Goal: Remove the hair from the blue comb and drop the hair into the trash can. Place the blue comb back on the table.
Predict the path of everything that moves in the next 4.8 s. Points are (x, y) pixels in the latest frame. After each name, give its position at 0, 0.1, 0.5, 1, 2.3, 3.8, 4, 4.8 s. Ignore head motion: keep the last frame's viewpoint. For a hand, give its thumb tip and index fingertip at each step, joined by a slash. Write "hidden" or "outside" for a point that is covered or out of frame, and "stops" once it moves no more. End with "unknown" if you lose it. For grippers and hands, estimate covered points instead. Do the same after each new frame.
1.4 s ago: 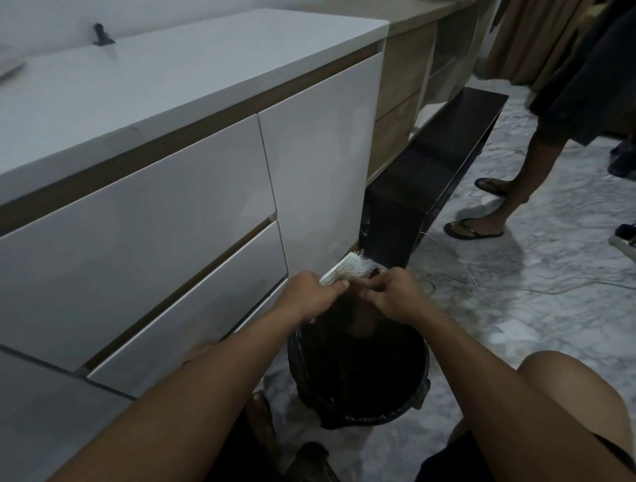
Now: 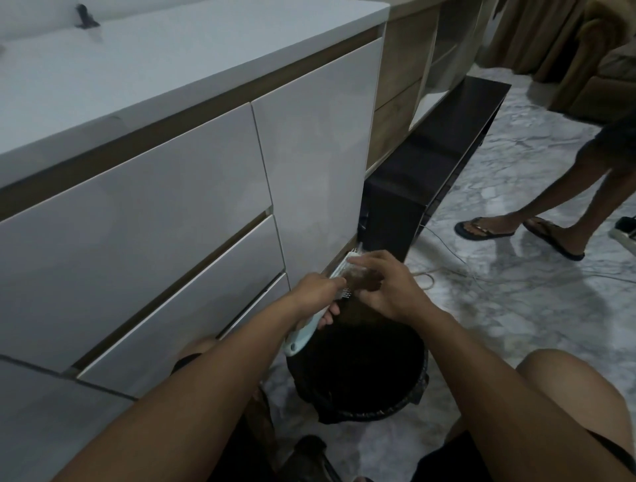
light blue comb: (326, 297) (326, 297) (306, 302) (332, 304) (327, 299) (294, 212) (267, 126) outside
clump of brown hair: (361, 278) (359, 279) (382, 297) hidden hidden hidden hidden hidden
left hand: (342, 280)/(339, 296) (342, 279)/(340, 297) (320, 282)/(314, 296) (347, 286)/(341, 296) (328, 298)/(334, 294) (294, 212)/(307, 210) (266, 137)/(268, 135) outside
right hand: (358, 295)/(349, 265) (356, 286)/(350, 270) (391, 262)/(383, 259) (364, 279)/(371, 277) (347, 282)/(361, 288) (324, 159)/(327, 165) (306, 50)/(313, 59) outside

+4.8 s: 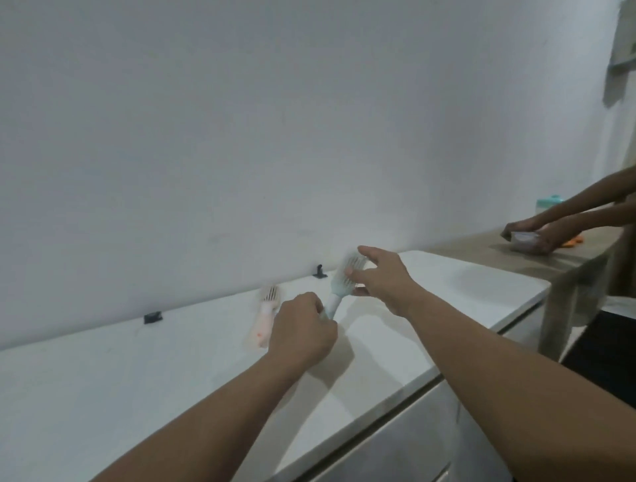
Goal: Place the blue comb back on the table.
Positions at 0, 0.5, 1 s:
light blue comb: (339, 289) (320, 303) (316, 306)
left hand: (328, 317)/(322, 314) (323, 309)/(313, 310) (339, 321)/(310, 325)
right hand: (345, 274)/(359, 251) (325, 297)/(328, 295) (326, 282)/(323, 298)

